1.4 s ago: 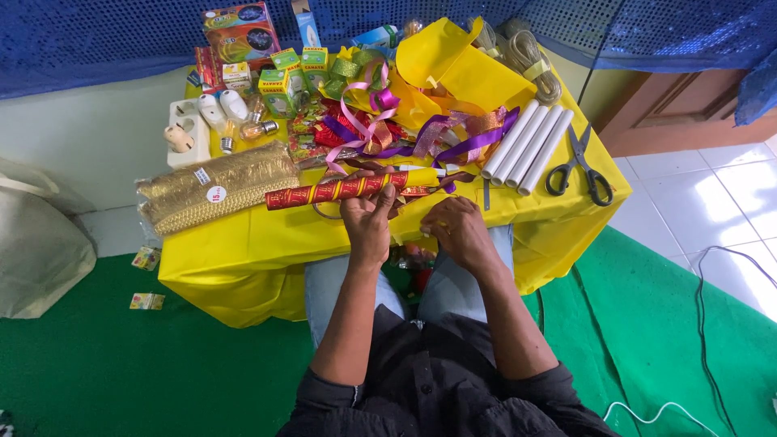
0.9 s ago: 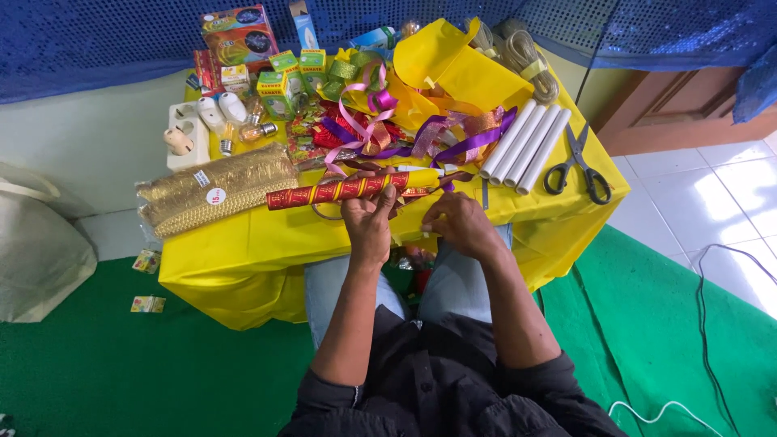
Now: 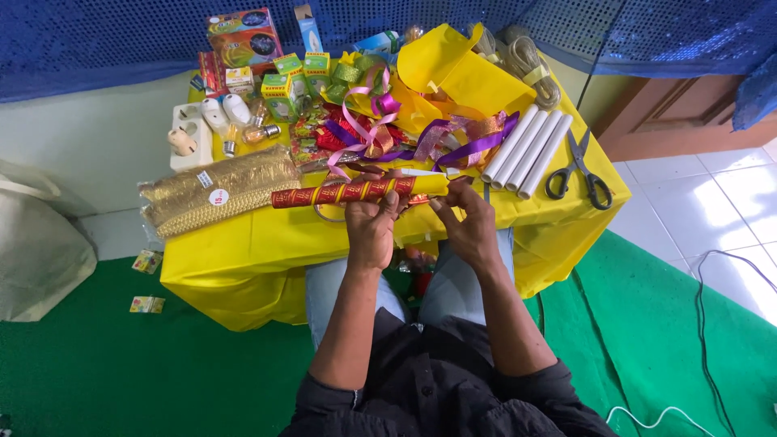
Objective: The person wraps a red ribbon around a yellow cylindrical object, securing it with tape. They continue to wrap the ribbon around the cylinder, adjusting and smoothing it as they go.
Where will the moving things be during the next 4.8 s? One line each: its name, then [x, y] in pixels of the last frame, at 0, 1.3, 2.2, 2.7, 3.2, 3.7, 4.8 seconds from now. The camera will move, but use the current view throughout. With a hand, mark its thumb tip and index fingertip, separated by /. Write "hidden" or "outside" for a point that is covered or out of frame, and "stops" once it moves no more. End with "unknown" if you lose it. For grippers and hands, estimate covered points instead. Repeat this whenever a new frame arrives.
left hand: [395, 190]/[378, 174] [397, 198]/[374, 177] [400, 206]/[381, 184] [396, 199]/[374, 180] [392, 208]/[369, 187] [402, 212]/[375, 195] [409, 210]/[383, 192]
right hand: [437, 202]/[439, 189] [442, 210]/[450, 184] [458, 209]/[454, 203] [453, 207]/[453, 193] [447, 209]/[446, 191] [447, 212]/[449, 201] [453, 199]/[445, 194]

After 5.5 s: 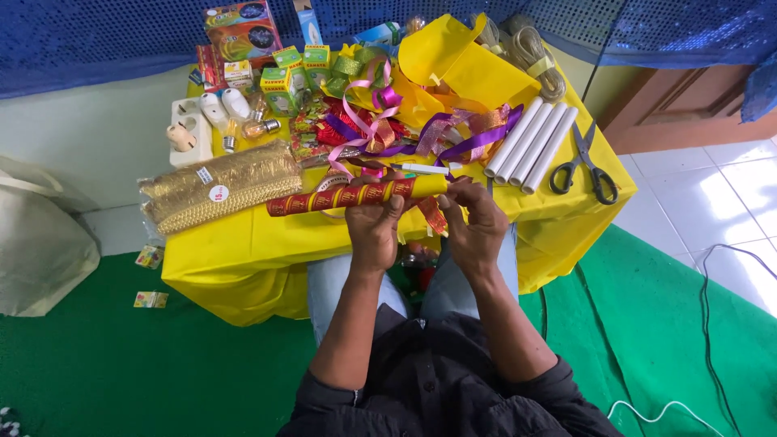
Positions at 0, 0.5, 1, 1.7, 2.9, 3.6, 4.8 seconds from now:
left hand: [401, 198]/[377, 181] [390, 194]/[369, 178] [391, 194]/[369, 177] [405, 203]/[383, 187] [415, 224]/[398, 203] [412, 235]/[400, 209] [422, 218]/[387, 181]
right hand: [448, 197]/[449, 190] [451, 195]/[448, 190] [438, 215]/[428, 206] [450, 208]/[438, 190] [451, 195]/[453, 197] [444, 202]/[443, 215] [452, 202]/[447, 203]

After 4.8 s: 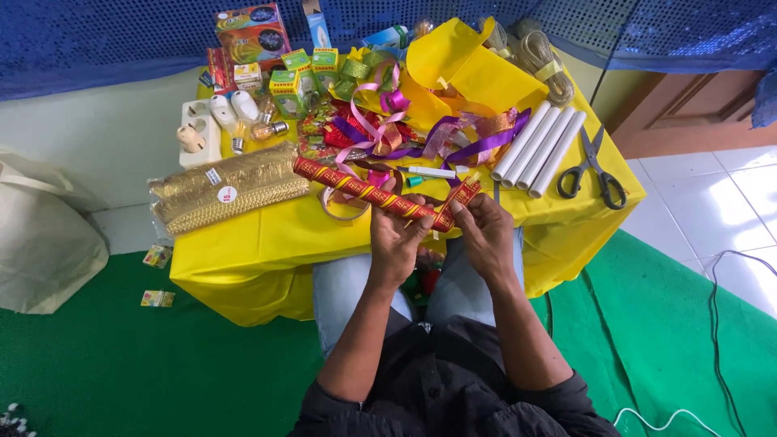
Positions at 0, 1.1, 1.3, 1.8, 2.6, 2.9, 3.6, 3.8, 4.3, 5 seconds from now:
yellow tube wrapped in red ribbon: [371, 194] [369, 208] [370, 207] [371, 202] [366, 217] [363, 209] [362, 183] [364, 179] [368, 167] [369, 156]
left hand: [429, 219]/[394, 182] [431, 230]/[408, 200] [430, 225]/[409, 199] [428, 216]/[404, 195] [430, 242]/[409, 218] [426, 234]/[406, 203] [434, 214]/[410, 190] [430, 216]/[409, 186] [434, 220]/[402, 186] [416, 217]/[405, 180]
right hand: [458, 204]/[454, 204] [462, 206]/[462, 210] [461, 203]/[463, 208] [449, 223]/[455, 220] [456, 212]/[454, 223] [449, 212]/[448, 219] [453, 211]/[450, 203] [450, 212]/[448, 202] [439, 215]/[441, 207] [426, 229]/[430, 219]

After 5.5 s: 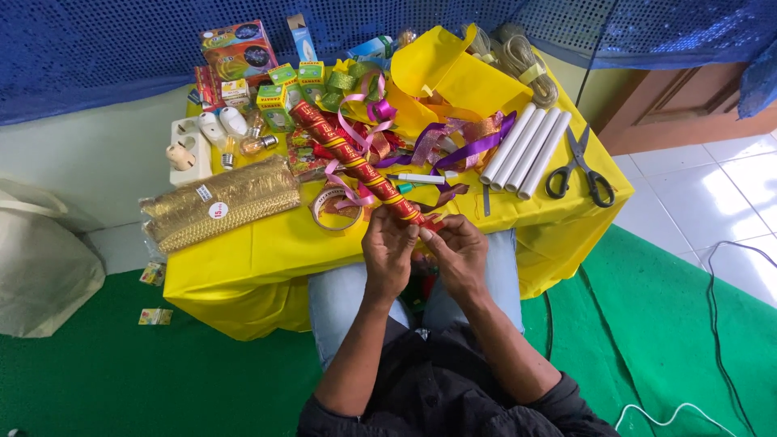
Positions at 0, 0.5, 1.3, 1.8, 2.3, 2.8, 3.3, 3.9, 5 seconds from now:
yellow tube wrapped in red ribbon: [358, 168] [356, 164] [356, 160] [326, 164] [325, 165] [332, 173] [341, 182] stops
left hand: [419, 231]/[401, 204] [399, 222]/[392, 196] [412, 220]/[393, 187] [392, 200]/[372, 174] [392, 201]/[373, 173] [399, 204]/[383, 181] [404, 203]/[393, 193] [409, 201]/[401, 191] [411, 204]/[393, 187]
right hand: [425, 233]/[432, 225] [415, 238]/[417, 225] [420, 226]/[424, 218] [425, 205]/[425, 189] [411, 208]/[409, 195] [413, 201]/[416, 198] [416, 201]/[421, 198] stops

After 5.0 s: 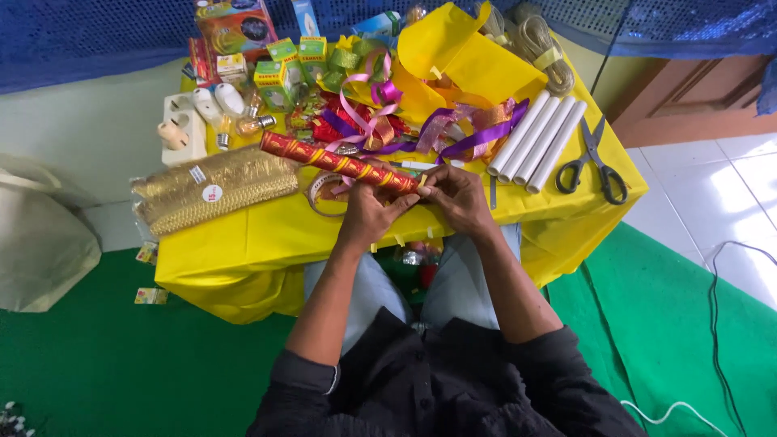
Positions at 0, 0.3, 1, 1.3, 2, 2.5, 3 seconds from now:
yellow tube wrapped in red ribbon: [341, 164] [337, 176] [337, 189] [336, 192] [331, 185] stops
right hand: [422, 192]/[428, 191] [421, 192]/[425, 192] [420, 189]/[425, 189] [420, 190]/[428, 186] [416, 194]/[422, 186] [417, 192]/[415, 181] [413, 194]/[408, 180]

